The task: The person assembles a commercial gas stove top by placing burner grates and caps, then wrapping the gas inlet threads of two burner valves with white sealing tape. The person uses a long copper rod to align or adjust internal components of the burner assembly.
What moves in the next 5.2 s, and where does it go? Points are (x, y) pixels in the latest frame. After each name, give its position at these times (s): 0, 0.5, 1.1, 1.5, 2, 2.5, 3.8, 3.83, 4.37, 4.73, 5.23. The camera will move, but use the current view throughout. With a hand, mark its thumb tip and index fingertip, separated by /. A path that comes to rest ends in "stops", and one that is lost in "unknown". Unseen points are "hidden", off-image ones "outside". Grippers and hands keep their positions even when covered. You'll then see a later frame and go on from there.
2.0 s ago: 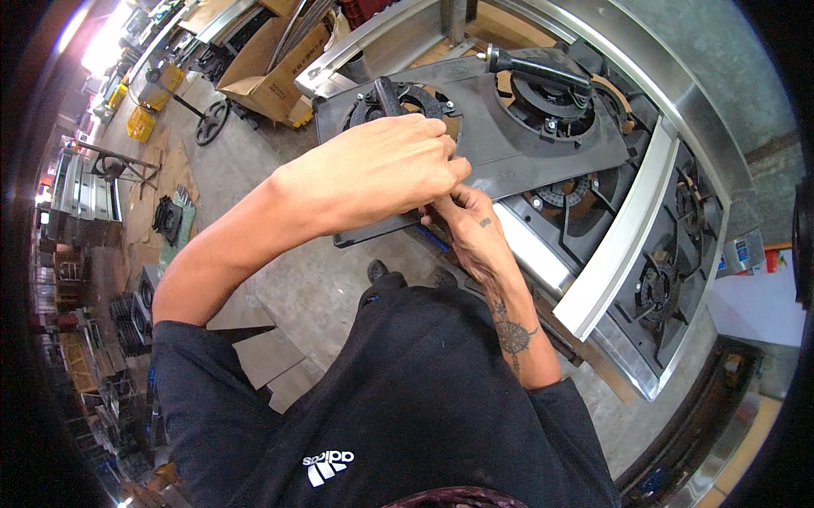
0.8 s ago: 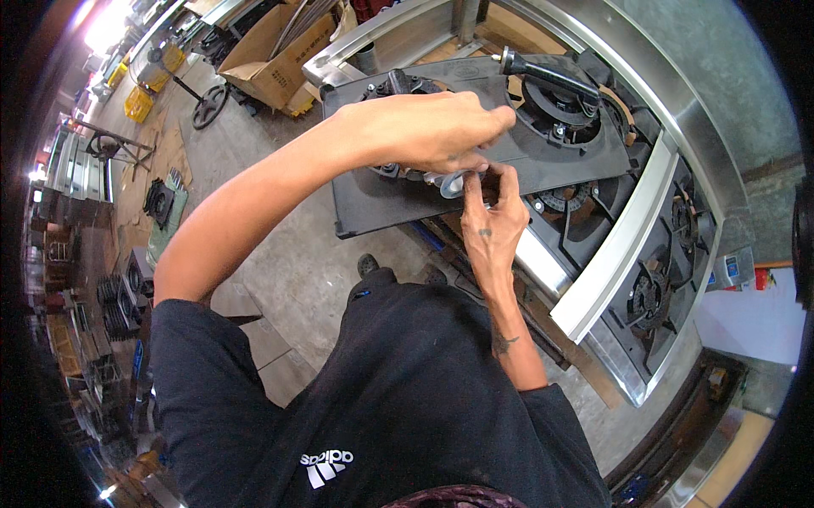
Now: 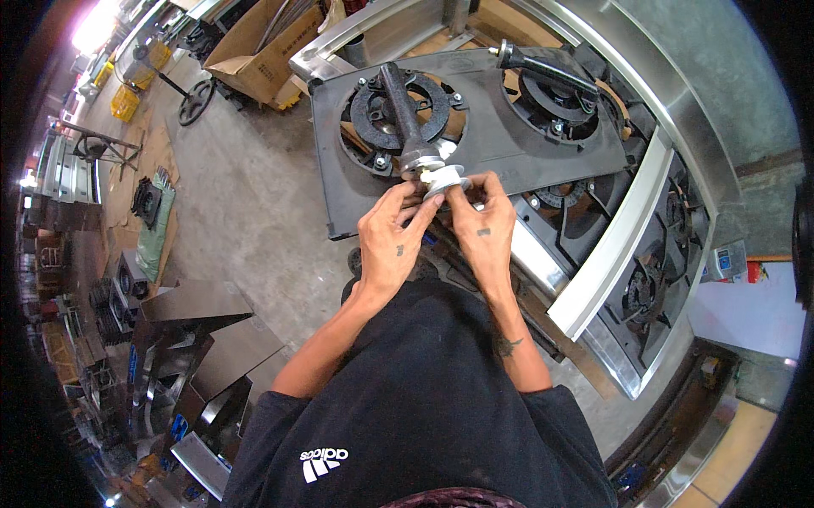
roll of white sealing tape: (444, 180) (425, 188) (406, 189) (399, 178) (435, 159) (446, 154) (441, 182) (441, 182) (408, 189) (393, 179) (484, 150)
left hand: (435, 201)/(424, 181) (418, 205)/(405, 185) (386, 208)/(387, 164) (388, 199)/(385, 144) (399, 185)/(449, 118) (445, 164)/(454, 130) (433, 206)/(429, 191) (432, 207)/(429, 191) (401, 201)/(383, 177) (372, 190)/(367, 142) (451, 149)/(476, 111)
right hand: (453, 187)/(463, 183) (438, 198)/(446, 182) (410, 203)/(420, 201) (400, 187)/(395, 197) (440, 178)/(451, 149) (454, 155)/(452, 137) (454, 191)/(464, 167) (453, 192)/(463, 167) (417, 196)/(428, 184) (395, 203)/(413, 193) (474, 157)/(490, 104)

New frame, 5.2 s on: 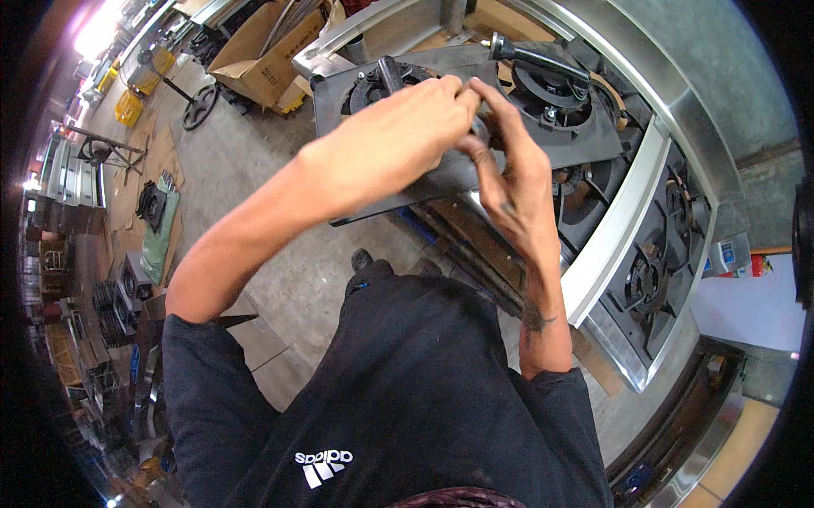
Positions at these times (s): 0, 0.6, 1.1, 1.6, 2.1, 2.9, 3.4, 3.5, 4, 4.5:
roll of white sealing tape: (476, 132) (453, 148) (482, 145) (468, 142) (468, 150) (448, 168) (437, 173) (437, 178) (532, 137) (542, 181)
left hand: (445, 132)/(468, 96) (443, 156)/(437, 131) (478, 147)/(468, 126) (465, 152)/(464, 123) (454, 156)/(457, 121) (415, 167)/(422, 172) (421, 162)/(421, 169) (421, 162)/(421, 170) (422, 159)/(421, 172) (428, 167)/(416, 181)
right hand: (466, 139)/(480, 87) (458, 153)/(464, 127) (485, 145)/(496, 114) (476, 148)/(486, 118) (467, 160)/(475, 121) (459, 175)/(463, 142) (449, 186)/(445, 147) (452, 188)/(446, 150) (532, 163)/(534, 133) (550, 185)/(560, 155)

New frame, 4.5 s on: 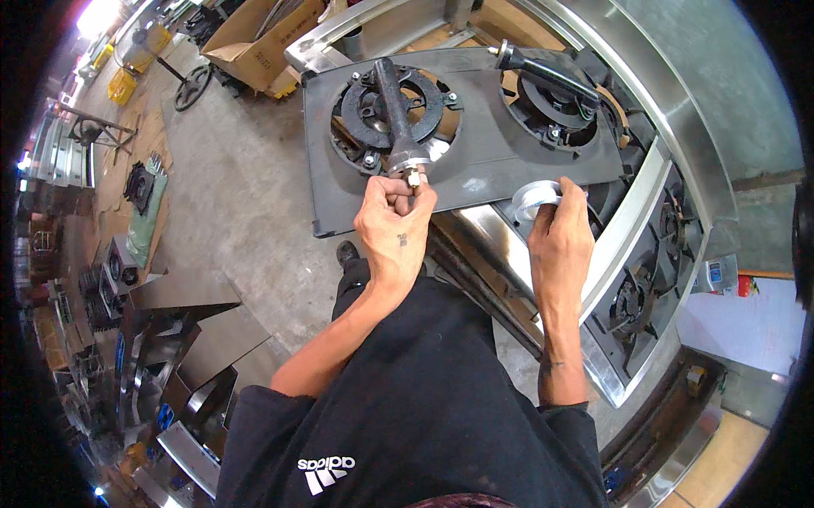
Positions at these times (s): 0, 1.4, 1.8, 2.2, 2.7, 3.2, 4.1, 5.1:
roll of white sealing tape: (538, 201) (428, 372) (563, 392) (579, 387) (596, 381) (596, 381) hidden hidden
black two-burner stove plate: (472, 131) (472, 131) (472, 131) (472, 131) (472, 131) (472, 131) (470, 126) (467, 88)
left hand: (421, 179)/(408, 193) (411, 371)/(422, 342) (460, 373)/(464, 348) (486, 376)/(479, 356) (377, 370)/(372, 362) (302, 255)/(311, 255) (314, 165)/(324, 139) (285, 96)/(282, 96)
right hand: (546, 207)/(561, 179) (430, 373)/(446, 360) (563, 392)/(564, 393) (589, 365)/(580, 373) (505, 352)/(506, 350) (458, 305)/(456, 292) (526, 86)/(542, 75) (528, 49)/(571, 62)

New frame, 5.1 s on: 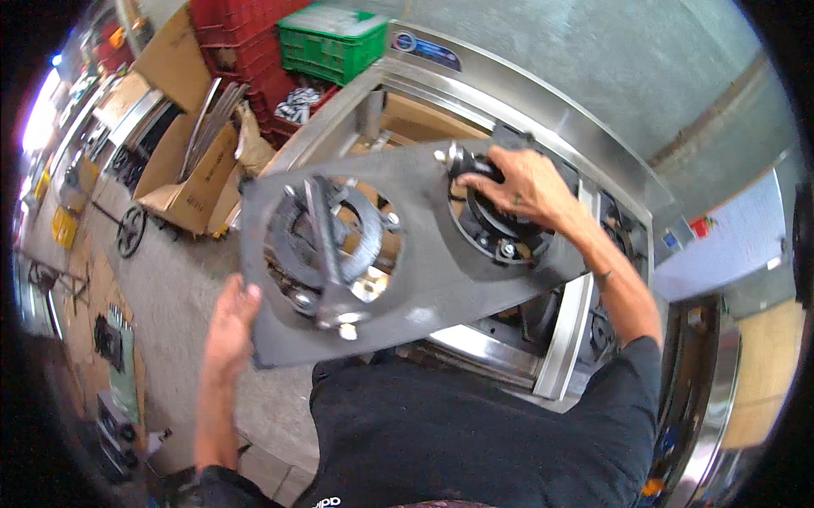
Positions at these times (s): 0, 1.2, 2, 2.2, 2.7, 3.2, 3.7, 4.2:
black two-burner stove plate: (420, 244) (460, 259) (468, 255) stops
shorter copper tube: hidden hidden hidden hidden (303, 167) (303, 167) (315, 159) (290, 111)
left hand: (254, 286)/(244, 275) (508, 154)/(504, 150) (242, 67)/(251, 58) (198, 247)/(198, 245) (211, 329)/(211, 334) (282, 174)/(284, 173) (301, 175)/(300, 178) (285, 122)/(288, 120)
right hand: (462, 185)/(499, 176) (486, 301)/(480, 340) (514, 442)/(501, 446) (393, 447)/(391, 455) (353, 440)/(350, 441) (299, 391)/(299, 394) (279, 409)/(278, 410) (300, 388)/(300, 393)

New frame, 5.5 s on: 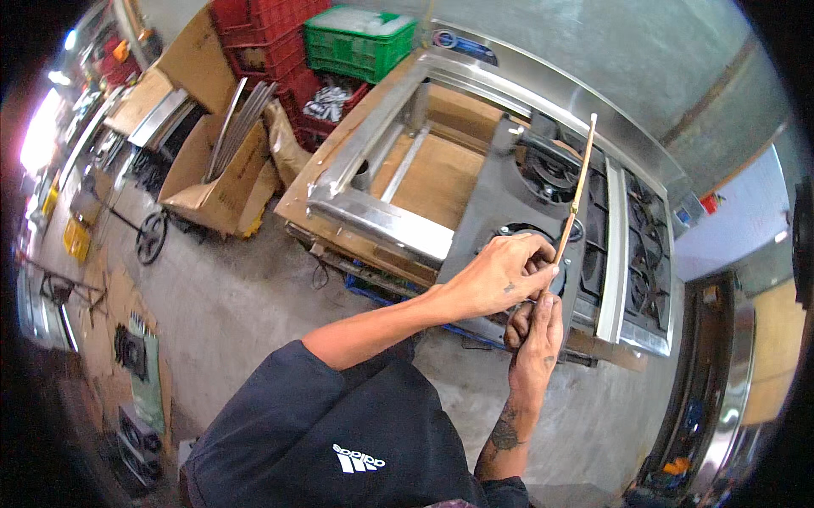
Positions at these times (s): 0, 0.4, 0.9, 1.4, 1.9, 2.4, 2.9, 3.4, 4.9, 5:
shorter copper tube: (575, 210) (568, 211) (549, 192) (545, 189) (574, 231) (585, 275) (577, 260) (574, 260) (614, 218) (617, 216)
longer copper tube: (358, 127) (358, 127) (358, 127) (337, 106) (395, 127) (454, 152) (467, 154) (463, 155) (588, 155) (590, 157)
left hand: (557, 267)/(549, 253) (291, 142)/(291, 147) (333, 173)/(332, 165) (315, 156)/(317, 158) (378, 194)/(384, 191) (443, 201)/(442, 203) (452, 202)/(454, 204) (448, 205)/(451, 208) (550, 159)/(537, 154) (550, 161)/(537, 154)
right hand: (555, 296)/(528, 295) (559, 299)/(537, 301) (520, 276)/(504, 280) (516, 270)/(496, 271) (542, 311)/(521, 308) (551, 344)/(531, 338) (539, 331)/(521, 328) (534, 331)/(517, 327) (551, 262)/(566, 283) (552, 262)/(566, 283)

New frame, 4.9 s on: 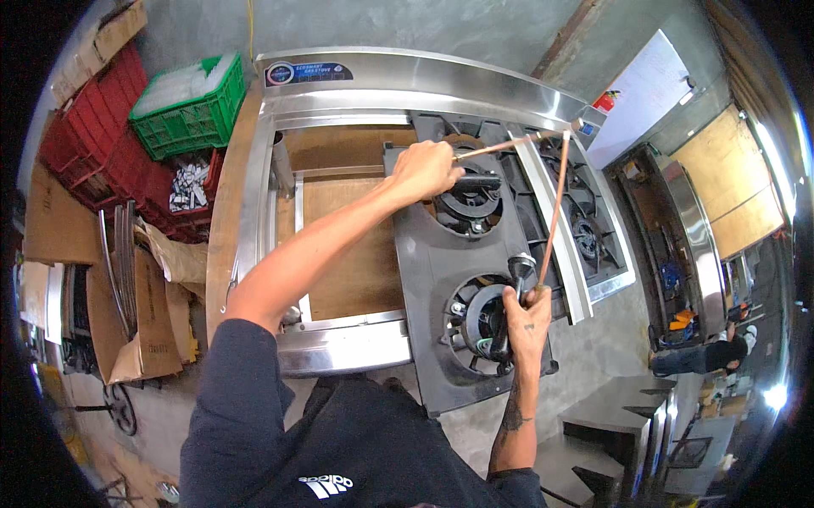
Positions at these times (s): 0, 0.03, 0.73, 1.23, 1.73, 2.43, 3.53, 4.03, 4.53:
black two-burner stove plate: (464, 260) (465, 255) (432, 235) (399, 216) (347, 192) (349, 200) stops
shorter copper tube: (555, 216) (557, 213) (543, 170) (517, 153) (427, 125) (440, 132) (515, 298) (519, 311) (503, 315)
longer copper tube: (499, 147) (501, 149) (463, 166) (443, 150) (389, 136) (394, 67) (284, 229) (286, 242) (289, 240)
left hand: (460, 174)/(441, 170) (461, 177)/(441, 170) (425, 165)/(403, 149) (390, 142)/(370, 128) (336, 133)/(320, 124) (332, 89)/(318, 94) (291, 277)/(306, 282) stops
right hand: (507, 288)/(529, 297) (508, 288)/(529, 297) (474, 263)/(500, 276) (435, 245)/(462, 259) (373, 212)/(397, 222) (403, 211)/(423, 223) (482, 351)/(489, 359) (485, 360)/(490, 369) (474, 368)/(480, 374)

